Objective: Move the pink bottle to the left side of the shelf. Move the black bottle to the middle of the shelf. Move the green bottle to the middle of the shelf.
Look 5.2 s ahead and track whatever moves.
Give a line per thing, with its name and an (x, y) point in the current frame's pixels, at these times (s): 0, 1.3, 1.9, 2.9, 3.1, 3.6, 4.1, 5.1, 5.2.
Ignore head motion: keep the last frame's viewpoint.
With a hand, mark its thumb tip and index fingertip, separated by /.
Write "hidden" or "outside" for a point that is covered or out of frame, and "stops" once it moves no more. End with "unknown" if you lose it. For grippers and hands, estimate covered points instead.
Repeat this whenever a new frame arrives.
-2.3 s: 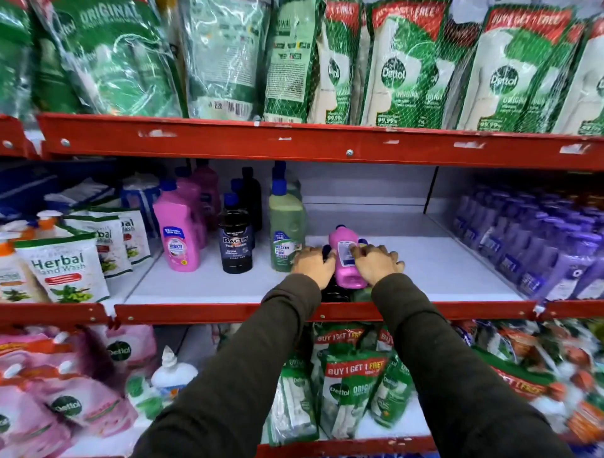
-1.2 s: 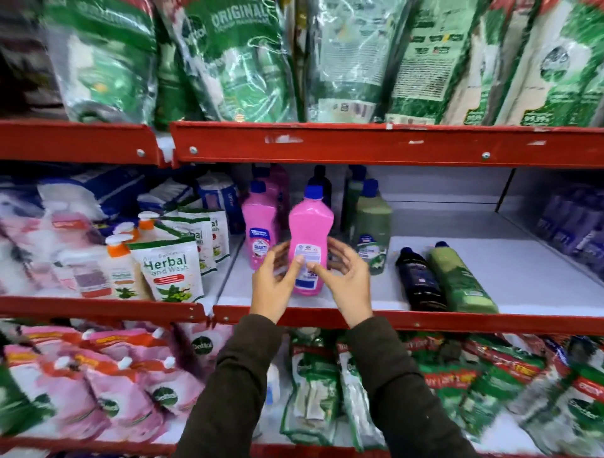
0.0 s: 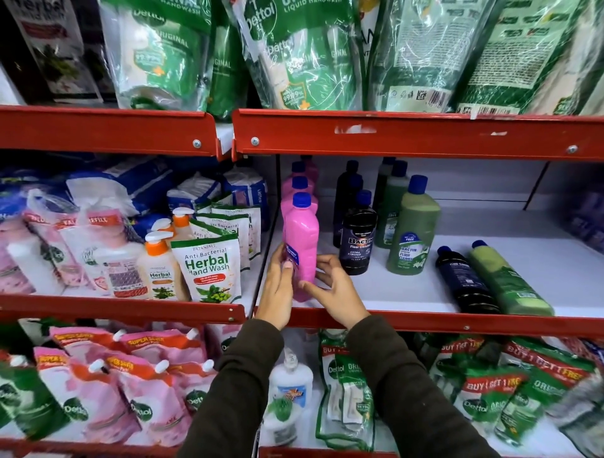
black bottle with blue cap: (465, 281) (461, 279) (469, 261) (365, 256) stops
left hand: (289, 262)/(286, 242) (433, 266)/(429, 256) (471, 274)/(455, 259) (344, 265)/(351, 263) (354, 267)/(342, 245) (355, 274)/(346, 254) (357, 274)/(346, 255) (506, 281)/(478, 281) (513, 285)/(490, 288)
right hand: (299, 285)/(309, 263) (483, 279)/(477, 264) (480, 272)/(473, 267) (381, 275)/(384, 264) (371, 285)/(377, 262) (373, 275)/(371, 257) (374, 277)/(373, 260) (517, 286)/(515, 288) (514, 285)/(518, 282)

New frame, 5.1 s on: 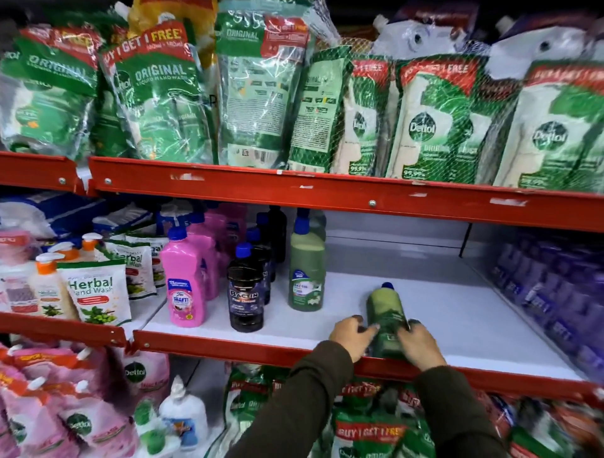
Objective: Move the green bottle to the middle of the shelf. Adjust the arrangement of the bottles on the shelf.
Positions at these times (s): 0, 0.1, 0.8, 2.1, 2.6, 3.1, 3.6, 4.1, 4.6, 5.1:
pink bottle with blue cap: (183, 279) (183, 279) (183, 279) (183, 279) (183, 279) (183, 279) (183, 279) (183, 279) (178, 277) (157, 286)
black bottle with blue cap: (245, 289) (245, 289) (245, 289) (245, 289) (245, 289) (245, 289) (245, 289) (236, 299) stops
green bottle with blue cap: (387, 320) (387, 320) (315, 290) (305, 286) (303, 294) stops
left hand: (378, 325)/(364, 323) (384, 329)/(373, 331) (295, 325)/(289, 292) (282, 323)/(284, 291) (268, 299)/(284, 291) (251, 320)/(254, 297) (213, 283)/(233, 274) (208, 305)/(215, 283) (140, 272)/(167, 264) (124, 288)/(156, 280)
right hand: (398, 331)/(402, 334) (394, 330)/(407, 327) (311, 324)/(327, 293) (320, 319)/(320, 298) (337, 316)/(326, 296) (317, 348)/(314, 317) (258, 304)/(262, 280) (255, 328)/(260, 296) (194, 289)/(200, 271) (189, 308)/(187, 282)

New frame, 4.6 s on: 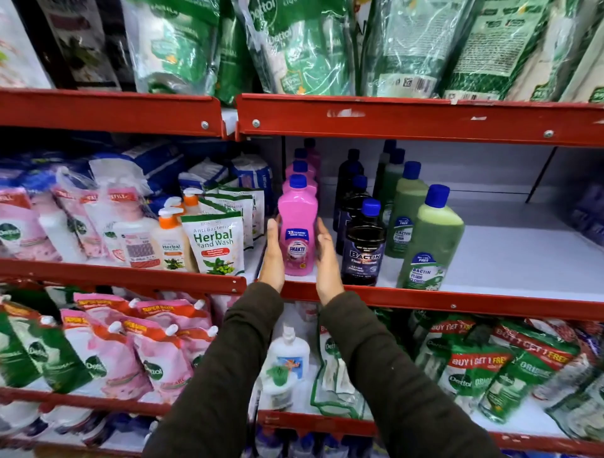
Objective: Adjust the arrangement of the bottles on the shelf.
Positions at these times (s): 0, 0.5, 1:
left hand: (270, 221)/(292, 213) (273, 236)/(290, 228) (292, 256)/(288, 235)
right hand: (316, 237)/(312, 220) (318, 255)/(311, 231) (359, 269)/(353, 249)

